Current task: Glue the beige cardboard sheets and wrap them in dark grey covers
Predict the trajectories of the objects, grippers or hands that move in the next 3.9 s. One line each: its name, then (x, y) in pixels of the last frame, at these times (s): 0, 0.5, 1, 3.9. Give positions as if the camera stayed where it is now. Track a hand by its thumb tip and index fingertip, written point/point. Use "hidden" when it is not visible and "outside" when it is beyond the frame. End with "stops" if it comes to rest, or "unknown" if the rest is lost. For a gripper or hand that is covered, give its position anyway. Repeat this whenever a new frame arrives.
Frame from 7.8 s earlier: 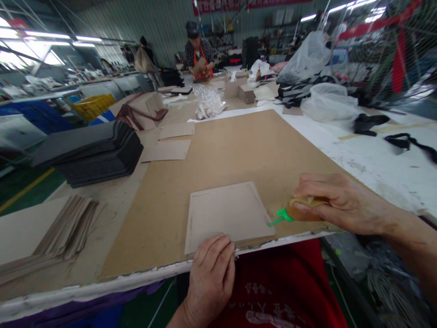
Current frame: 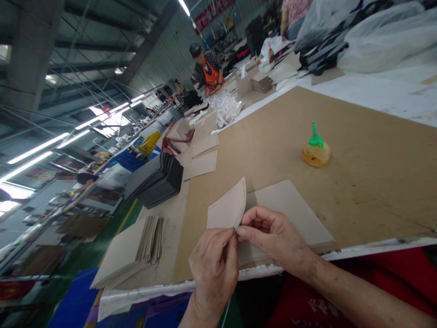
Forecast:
beige cardboard sheet: (227, 210) (228, 209) (227, 209) (195, 200)
left hand: (232, 236)/(238, 236) (232, 237)/(237, 236) (231, 240)/(238, 237) (219, 225)/(221, 220)
right hand: (236, 230)/(244, 231) (242, 230)/(244, 230) (240, 235)/(246, 232) (352, 200)/(355, 200)

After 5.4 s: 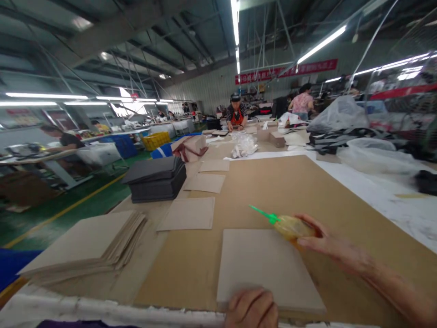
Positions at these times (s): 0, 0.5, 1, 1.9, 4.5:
glue bottle with green nozzle: (292, 228) (289, 237) (265, 265) (314, 211) (284, 249)
left hand: (269, 309)/(278, 311) (277, 327)/(280, 311) (278, 327)/(280, 312) outside outside/(276, 306)
right hand: (295, 236)/(286, 219) (290, 229)/(284, 223) (260, 276)/(258, 249) (307, 210)/(315, 206) (281, 254)/(280, 238)

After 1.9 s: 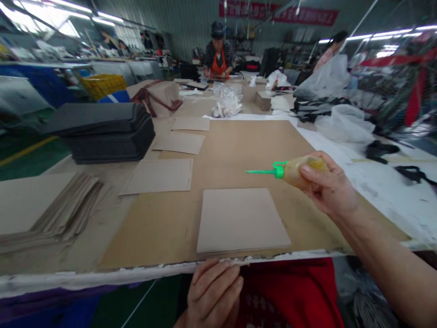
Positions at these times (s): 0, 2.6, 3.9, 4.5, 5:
glue bottle with green nozzle: (300, 172) (268, 207) (238, 221) (237, 228) (235, 199)
left hand: (233, 288)/(243, 283) (248, 271)/(253, 252) stops
right hand: (300, 169)/(305, 166) (267, 212)/(267, 198) (238, 224)/(231, 222) (236, 235)/(231, 232) (228, 203)/(232, 199)

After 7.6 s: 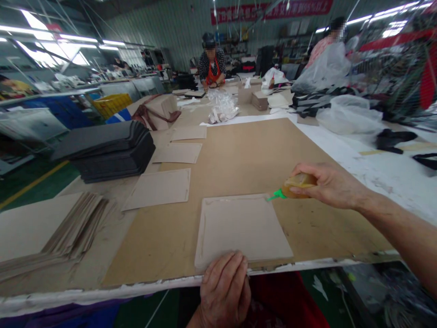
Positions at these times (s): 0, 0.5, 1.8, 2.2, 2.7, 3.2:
glue bottle with green nozzle: (297, 186) (309, 203) hidden (342, 212) stops
left hand: (241, 277)/(248, 262) (241, 276)/(248, 262) (268, 262)/(266, 249) (293, 258)/(278, 250) (289, 253)/(281, 254) (282, 263)/(287, 271)
right hand: (288, 189)/(295, 186) (300, 210)/(302, 202) unknown

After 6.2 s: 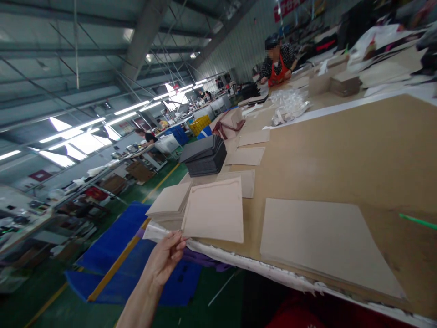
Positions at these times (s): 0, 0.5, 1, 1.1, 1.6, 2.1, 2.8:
glue bottle with green nozzle: hidden hidden hidden (349, 230) (298, 237) (294, 232) (293, 190)
beige cardboard sheet: (214, 210) (215, 224) stops
left hand: (186, 234)/(181, 234) (180, 240)/(182, 243) (310, 300)/(312, 276) (318, 302)/(317, 274) (320, 299)/(317, 271) (316, 294)/(318, 272) (311, 286)/(313, 268)

